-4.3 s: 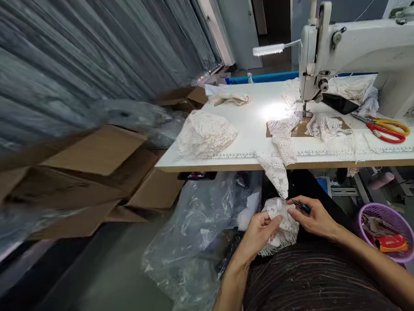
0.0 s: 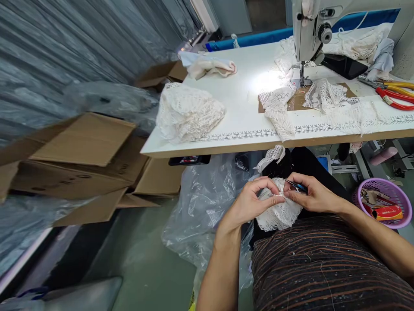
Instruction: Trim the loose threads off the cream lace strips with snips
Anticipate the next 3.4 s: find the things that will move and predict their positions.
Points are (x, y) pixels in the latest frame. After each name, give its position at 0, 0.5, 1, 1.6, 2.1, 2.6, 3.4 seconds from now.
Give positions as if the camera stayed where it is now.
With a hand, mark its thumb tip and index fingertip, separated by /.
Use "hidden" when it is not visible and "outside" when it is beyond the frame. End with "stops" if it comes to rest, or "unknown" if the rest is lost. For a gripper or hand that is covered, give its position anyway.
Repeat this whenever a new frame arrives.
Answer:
blue thread snips: (298, 186) (297, 183) (300, 183) (304, 185) (304, 179) (300, 192) (299, 183)
left hand: (285, 198)/(277, 198) (277, 193)/(271, 190) (281, 190)/(275, 186) (278, 188)/(269, 188) (276, 183)/(266, 175) (272, 191)/(269, 182) (279, 174)/(279, 160)
right hand: (286, 193)/(287, 195) (283, 189)/(287, 192) (285, 188)/(288, 191) (283, 189)/(289, 193) (287, 184)/(286, 179) (287, 196)/(287, 199) (289, 181)/(281, 182)

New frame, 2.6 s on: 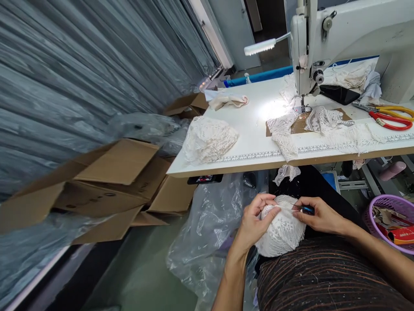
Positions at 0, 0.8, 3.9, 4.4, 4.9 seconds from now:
blue thread snips: (305, 208) (303, 199) (273, 140) (271, 115) (293, 184)
bunch of cream lace pieces: (281, 228) (282, 225) hidden hidden (260, 157)
long chain of cream lace strips: (283, 140) (282, 144) (274, 142) (270, 139) (276, 125)
left hand: (279, 208)/(276, 199) (284, 191)/(285, 178) unknown
right hand: (293, 212)/(293, 216) (294, 198)/(286, 199) (274, 141)/(276, 144) (272, 122)/(273, 119) (275, 196)/(290, 189)

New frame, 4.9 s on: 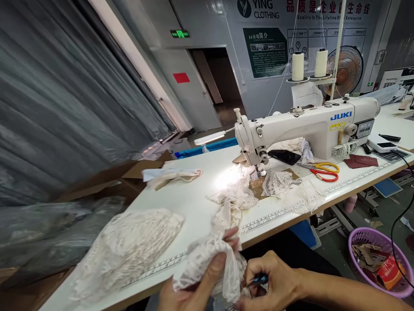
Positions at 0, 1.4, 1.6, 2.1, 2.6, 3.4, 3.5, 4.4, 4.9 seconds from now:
blue thread snips: (258, 280) (279, 244) (265, 256) (277, 248) (288, 301) (270, 302) (271, 305) (268, 253) (282, 293)
bunch of cream lace pieces: (207, 268) outside outside outside outside outside outside outside outside
long chain of cream lace strips: (230, 207) (230, 225) (229, 230) (229, 228) (230, 227) (229, 227) (230, 227) (232, 225) (226, 241)
left hand: (225, 251)/(228, 241) (278, 302)/outside outside outside/(289, 302) outside/(279, 304) outside outside (233, 288)/outside (259, 298)/(268, 295)
right hand: outside/(255, 291) (262, 251)/(267, 260) (246, 273)/(253, 271) (259, 256)/(272, 263) outside (264, 304)/outside (265, 302)/outside (256, 266)/(263, 267) outside

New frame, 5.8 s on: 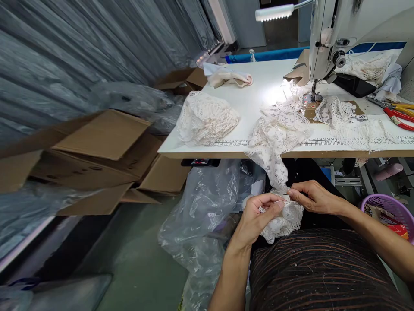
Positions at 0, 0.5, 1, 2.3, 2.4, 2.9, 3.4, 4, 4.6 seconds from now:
blue thread snips: (285, 194) (285, 205) (318, 183) (300, 188) (301, 190) (304, 194) (303, 192) (307, 190) (305, 195)
left hand: (285, 202)/(286, 206) (294, 211)/(287, 216) (279, 198)/(283, 194) (289, 205)/(286, 208) (288, 205)/(285, 206) (286, 201)/(282, 204) (282, 193)/(277, 193) (282, 196)/(268, 182) (278, 196)/(272, 185)
right hand: (286, 194)/(298, 204) (284, 202)/(296, 211) (302, 191)/(304, 192) (284, 195)/(283, 196) (286, 199)/(282, 199) (290, 198)/(287, 199) (288, 194)/(290, 200) (289, 198)/(291, 192) (293, 203)/(297, 202)

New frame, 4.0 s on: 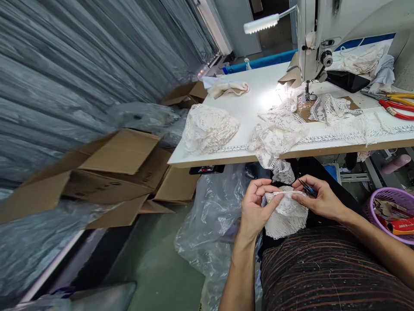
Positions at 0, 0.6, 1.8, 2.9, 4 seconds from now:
blue thread snips: (307, 187) (307, 193) (311, 207) (304, 193) (309, 218)
left hand: (283, 195)/(270, 183) (280, 196)/(275, 186) (296, 208)/(285, 198) (285, 205)/(284, 193) (302, 229)/(294, 220)
right hand: (290, 196)/(292, 191) (295, 202)/(299, 200) (301, 208)/(301, 210) (300, 198)/(296, 199) (306, 209)/(313, 232)

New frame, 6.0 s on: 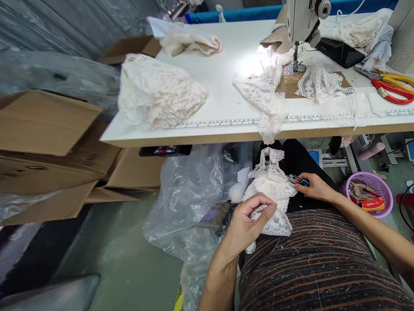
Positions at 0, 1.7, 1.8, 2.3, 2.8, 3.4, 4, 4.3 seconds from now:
blue thread snips: (300, 181) (300, 184) (297, 185) (283, 194) (280, 192) (272, 193) (269, 195) (276, 195)
left hand: (277, 207)/(276, 210) (271, 187)/(281, 203) (277, 193)/(281, 198) (274, 197)/(272, 201) (270, 199)/(269, 203) stops
right hand: (294, 186)/(295, 186) (297, 201)/(279, 200) (290, 202)/(268, 193) (281, 205)/(258, 192) (277, 184)/(284, 206) (269, 189)/(282, 203) (267, 192)/(278, 204) (270, 191)/(276, 200)

